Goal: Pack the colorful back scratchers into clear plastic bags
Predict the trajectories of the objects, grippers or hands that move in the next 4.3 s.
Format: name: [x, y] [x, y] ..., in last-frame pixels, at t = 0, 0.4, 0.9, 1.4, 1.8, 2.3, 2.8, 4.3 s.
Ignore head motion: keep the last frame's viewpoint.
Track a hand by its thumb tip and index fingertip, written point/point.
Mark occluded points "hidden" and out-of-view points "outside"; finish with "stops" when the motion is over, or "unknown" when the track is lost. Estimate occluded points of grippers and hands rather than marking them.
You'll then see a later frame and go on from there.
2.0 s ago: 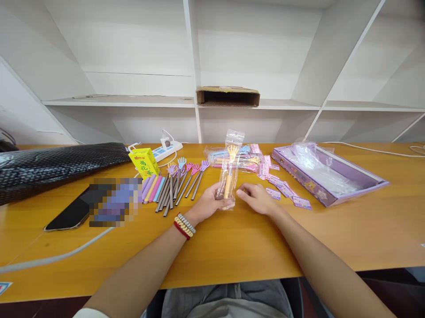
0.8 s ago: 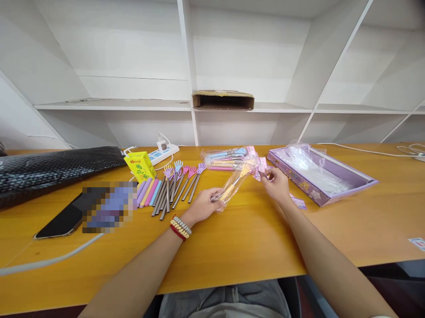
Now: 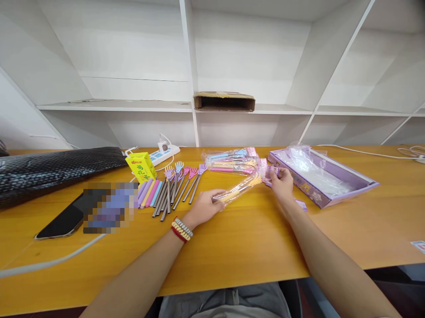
yellow back scratcher in clear bag: [240, 187] [232, 181] [230, 179] [230, 180] [230, 181] stops
purple label card: [273, 173] [273, 173] [268, 175] [267, 175] [266, 176] [264, 177] [260, 180] [254, 182]
left hand: [224, 204]/[228, 192] [217, 189]/[209, 181] [211, 184]/[205, 181] stops

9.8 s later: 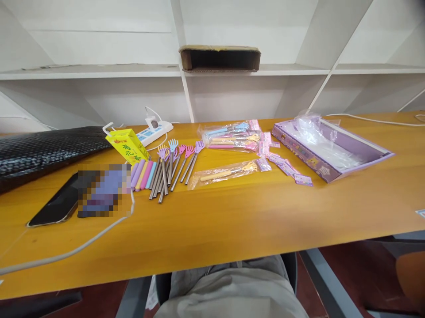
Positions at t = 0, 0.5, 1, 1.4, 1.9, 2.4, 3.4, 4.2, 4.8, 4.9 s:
yellow back scratcher in clear bag: [229, 171] [229, 171] [231, 174] [225, 175] [223, 174] [222, 173] [229, 194] [227, 227] stops
purple label card: [263, 165] [263, 165] hidden hidden hidden hidden [257, 222] [227, 286] [228, 291] [228, 289]

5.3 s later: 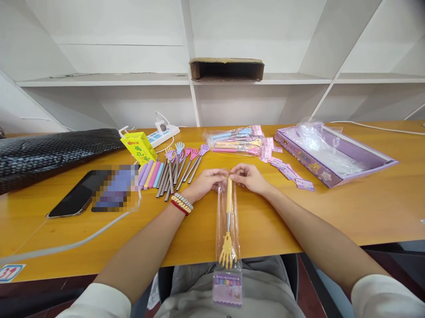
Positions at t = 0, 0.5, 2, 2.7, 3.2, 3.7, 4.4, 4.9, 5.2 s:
yellow back scratcher in clear bag: [228, 225] [228, 224] [227, 225] [229, 222] [237, 226] [248, 233] [240, 156] [247, 170] [239, 158]
purple label card: [227, 288] [227, 286] [226, 286] [229, 278] [250, 285] [274, 286] [281, 153] [275, 138] [250, 124]
left hand: [227, 179]/[230, 176] [224, 177]/[229, 171] [220, 175]/[230, 176] [228, 178]/[227, 168] [229, 182]/[229, 172] [231, 195]/[232, 188] [208, 160]/[201, 158] [232, 188]/[229, 182] [233, 185]/[228, 183]
right hand: [230, 178]/[231, 175] [231, 174]/[232, 173] [231, 181]/[234, 176] [229, 176]/[231, 186] [229, 184]/[234, 195] [229, 192]/[240, 199] [236, 172]/[235, 172] [239, 169]/[242, 174] [236, 170]/[235, 173]

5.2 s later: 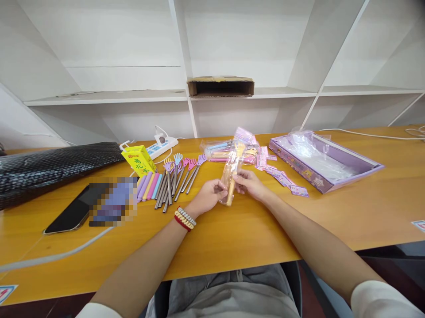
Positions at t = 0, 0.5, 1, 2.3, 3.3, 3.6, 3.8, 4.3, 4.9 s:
yellow back scratcher in clear bag: [234, 168] [224, 170] [222, 176] [223, 166] [231, 161] [229, 167] [230, 169] [237, 173] [235, 148]
purple label card: [244, 136] [222, 142] hidden [223, 133] [241, 125] [239, 136] [243, 139] [267, 151] [260, 144]
left hand: [230, 194]/[226, 192] [230, 190]/[224, 189] [229, 188]/[223, 188] [225, 189]/[222, 192] [222, 188]/[222, 190] [218, 186]/[219, 189] [216, 187]/[218, 190] [217, 182]/[217, 180] [215, 143]/[214, 140]
right hand: [232, 179]/[232, 182] [226, 192]/[231, 195] [227, 186]/[232, 198] [225, 191]/[233, 200] [227, 192]/[234, 199] [227, 189]/[230, 191] [232, 177]/[234, 175] [261, 155]/[260, 156] [257, 147]/[263, 138]

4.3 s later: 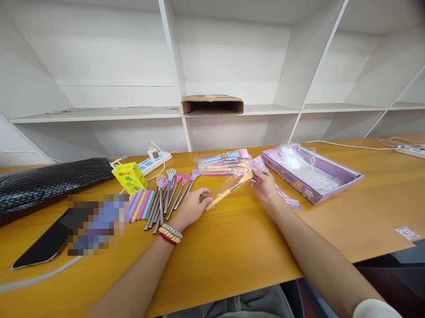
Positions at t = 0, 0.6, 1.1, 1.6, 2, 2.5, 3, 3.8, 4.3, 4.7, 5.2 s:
yellow back scratcher in clear bag: [232, 187] [229, 161] [228, 164] stops
purple label card: [259, 164] [253, 157] [249, 160] stops
purple-headed metal back scratcher: [168, 197] [168, 197] [168, 197] [168, 197] [168, 197] [168, 197] [168, 197] [168, 197] [169, 192] [188, 182] [224, 196]
left hand: [211, 197]/[212, 195] [210, 157]/[208, 154] [209, 159]/[206, 156] [211, 165]/[211, 162] [215, 190]/[214, 186] [213, 203]/[213, 197] [213, 203]/[213, 197] [199, 193]/[199, 190] [191, 192]/[186, 193] [188, 185]/[186, 188] [218, 201]/[216, 202]
right hand: [254, 169]/[253, 170] [250, 160]/[255, 151] [249, 159]/[253, 152] [256, 169]/[257, 166] [265, 178]/[265, 177] [266, 186]/[269, 184] [265, 185]/[268, 183] [259, 183]/[259, 184] [251, 192]/[251, 194] [244, 196]/[246, 196] [233, 199]/[236, 203]

